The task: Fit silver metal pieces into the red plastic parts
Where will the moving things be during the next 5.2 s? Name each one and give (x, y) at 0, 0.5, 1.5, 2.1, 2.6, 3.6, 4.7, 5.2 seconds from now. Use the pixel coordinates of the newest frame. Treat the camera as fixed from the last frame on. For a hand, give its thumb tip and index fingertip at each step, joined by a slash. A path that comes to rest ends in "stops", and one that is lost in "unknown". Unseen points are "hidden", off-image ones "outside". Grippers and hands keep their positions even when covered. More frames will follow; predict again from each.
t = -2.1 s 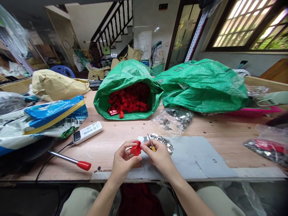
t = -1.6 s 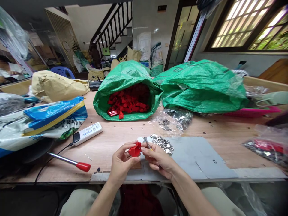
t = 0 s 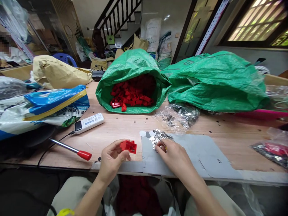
red plastic part: (129, 146) (136, 145) (143, 148) (145, 149) (145, 151) (150, 158) (148, 160) (148, 160)
small yellow-handled tool: (164, 146) (166, 144) (160, 143) (161, 143) (160, 144) hidden (166, 169) (167, 168)
small silver metal piece: hidden hidden hidden hidden hidden (166, 155) (155, 163) (155, 163)
left hand: (128, 150)/(129, 141) (141, 152)/(136, 141) (149, 155)/(144, 143) (151, 158)/(146, 145) (151, 158)/(147, 145) (153, 164)/(152, 155) (153, 167)/(150, 159) (152, 167)/(149, 160)
right hand: (159, 145)/(159, 148) (152, 143)/(155, 147) (147, 141)/(152, 147) (148, 142)/(152, 147) (150, 145)/(152, 148) (167, 155)/(166, 158) (161, 165)/(157, 169) (161, 165)/(159, 171)

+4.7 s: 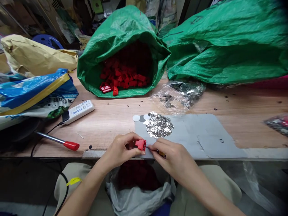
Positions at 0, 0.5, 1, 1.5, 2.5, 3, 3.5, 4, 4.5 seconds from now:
red plastic part: (140, 145) (140, 145) (140, 145) (140, 145) (106, 143) (105, 144) (98, 159) hidden hidden
small yellow-handled tool: (160, 153) (161, 152) (160, 152) (158, 153) hidden hidden hidden hidden (129, 115)
left hand: (145, 152)/(142, 144) (144, 152)/(142, 144) (145, 152)/(141, 144) (145, 153)/(143, 145) (114, 131)/(110, 145) (109, 128)/(106, 147) (95, 144)/(101, 161) unknown
right hand: (154, 149)/(150, 153) (154, 149)/(152, 155) (153, 148)/(152, 153) (153, 149)/(151, 155) (114, 152)/(98, 142) (107, 153)/(101, 136) (128, 138)/(132, 123) (138, 134)/(140, 126) (118, 113)/(122, 110)

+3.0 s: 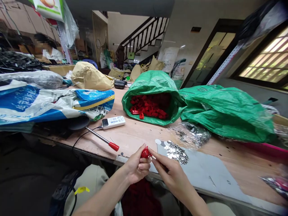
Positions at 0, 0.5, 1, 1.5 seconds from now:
red plastic part: (145, 154) (150, 161) hidden hidden
left hand: (145, 143)/(143, 157) (152, 149)/(148, 164) unknown
right hand: (154, 160)/(147, 147) (169, 153)/(166, 144) (167, 154)/(163, 150) (150, 134)/(149, 132)

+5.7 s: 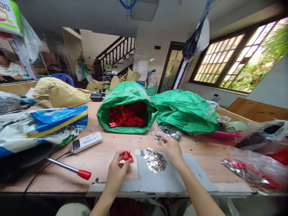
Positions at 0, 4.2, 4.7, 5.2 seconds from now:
red plastic part: (128, 157) (129, 153) (131, 154) (136, 158)
left hand: (131, 156)/(127, 152) (135, 156)/(129, 148) (134, 157)/(131, 151) (139, 162)/(138, 156)

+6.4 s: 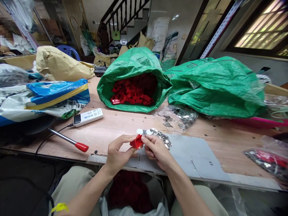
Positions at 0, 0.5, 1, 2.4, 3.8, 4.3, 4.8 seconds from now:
red plastic part: (137, 142) (126, 146) (138, 153) (134, 153) (137, 154) stops
small yellow-handled tool: (147, 139) (140, 147) (153, 138) (159, 159) (154, 158) stops
left hand: (137, 146)/(137, 138) (126, 150)/(123, 141) (140, 158)/(141, 151) (137, 159)/(137, 151) (139, 160)/(139, 154) stops
right hand: (140, 137)/(141, 144) (132, 145)/(132, 150) (149, 139)/(150, 143) (147, 157)/(150, 158) (149, 157)/(145, 159) (148, 157)/(144, 160) (147, 157)/(144, 160)

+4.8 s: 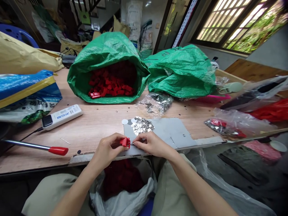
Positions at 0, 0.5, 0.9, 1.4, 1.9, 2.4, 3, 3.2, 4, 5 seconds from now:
red plastic part: (125, 143) (125, 143) (126, 143) (126, 143) (125, 143) (126, 143) (124, 140) (112, 135) (115, 141) hidden
left hand: (129, 147)/(127, 140) (128, 147)/(127, 142) (129, 148)/(127, 141) (127, 147)/(127, 142) (128, 147)/(126, 142) (127, 147)/(128, 143) (127, 144)/(123, 134) (109, 129)/(115, 134) (113, 133)/(119, 144) unknown
right hand: (134, 143)/(132, 146) (134, 142)/(132, 146) (135, 143)/(132, 146) (135, 143)/(133, 147) (134, 143)/(133, 147) (134, 143)/(133, 146) (137, 139)/(134, 141) (137, 143)/(131, 134) (124, 149)/(113, 139) (126, 86)/(127, 85)

